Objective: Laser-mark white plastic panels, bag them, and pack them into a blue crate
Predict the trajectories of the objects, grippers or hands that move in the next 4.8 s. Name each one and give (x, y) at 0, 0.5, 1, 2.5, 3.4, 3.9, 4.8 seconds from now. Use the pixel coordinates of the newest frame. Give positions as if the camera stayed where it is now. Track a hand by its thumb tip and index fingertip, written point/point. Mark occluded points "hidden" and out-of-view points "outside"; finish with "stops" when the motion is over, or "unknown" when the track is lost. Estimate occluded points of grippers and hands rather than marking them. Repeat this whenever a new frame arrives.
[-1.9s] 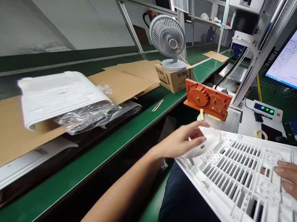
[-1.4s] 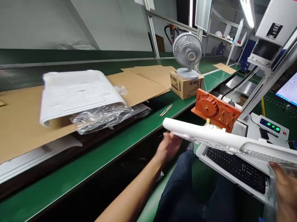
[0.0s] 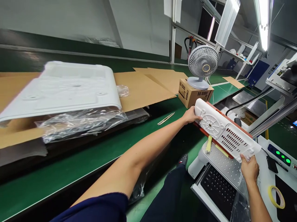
white vented plastic panel: (224, 131) (224, 129) (222, 130) (226, 137) stops
clear plastic bag: (241, 200) (242, 205) (242, 218) outside outside outside outside
left hand: (202, 119)/(197, 110) (202, 116)/(197, 111) (202, 117)/(197, 111) (187, 160)/(187, 156) (176, 212)/(182, 201) outside outside
right hand: (243, 154)/(247, 155) (242, 153)/(246, 153) (243, 154)/(246, 153) outside outside outside outside

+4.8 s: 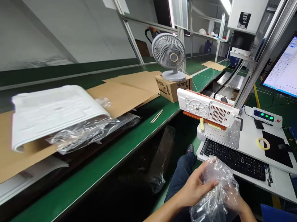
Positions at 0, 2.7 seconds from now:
clear plastic bag: (215, 191) (214, 200)
left hand: (215, 184)/(215, 160) (214, 183)/(212, 169)

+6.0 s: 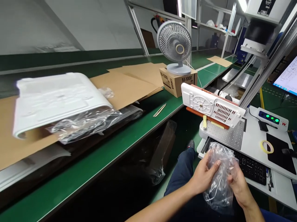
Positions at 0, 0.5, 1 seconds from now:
clear plastic bag: (220, 179) (237, 146) (232, 129)
left hand: (219, 160)/(219, 150) (189, 113)/(188, 111) (191, 100)/(185, 95)
right hand: (228, 174)/(227, 155) (236, 138)/(239, 140) (232, 122)/(238, 119)

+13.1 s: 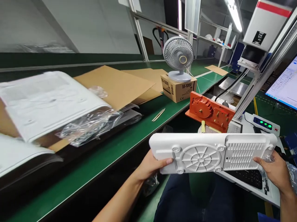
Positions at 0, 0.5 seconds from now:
white vented plastic panel: (213, 153) (215, 122)
clear plastic bag: (266, 173) (266, 161)
left hand: (174, 159)/(172, 147) (187, 112)/(181, 106)
right hand: (254, 156)/(261, 151) (239, 138)/(241, 140)

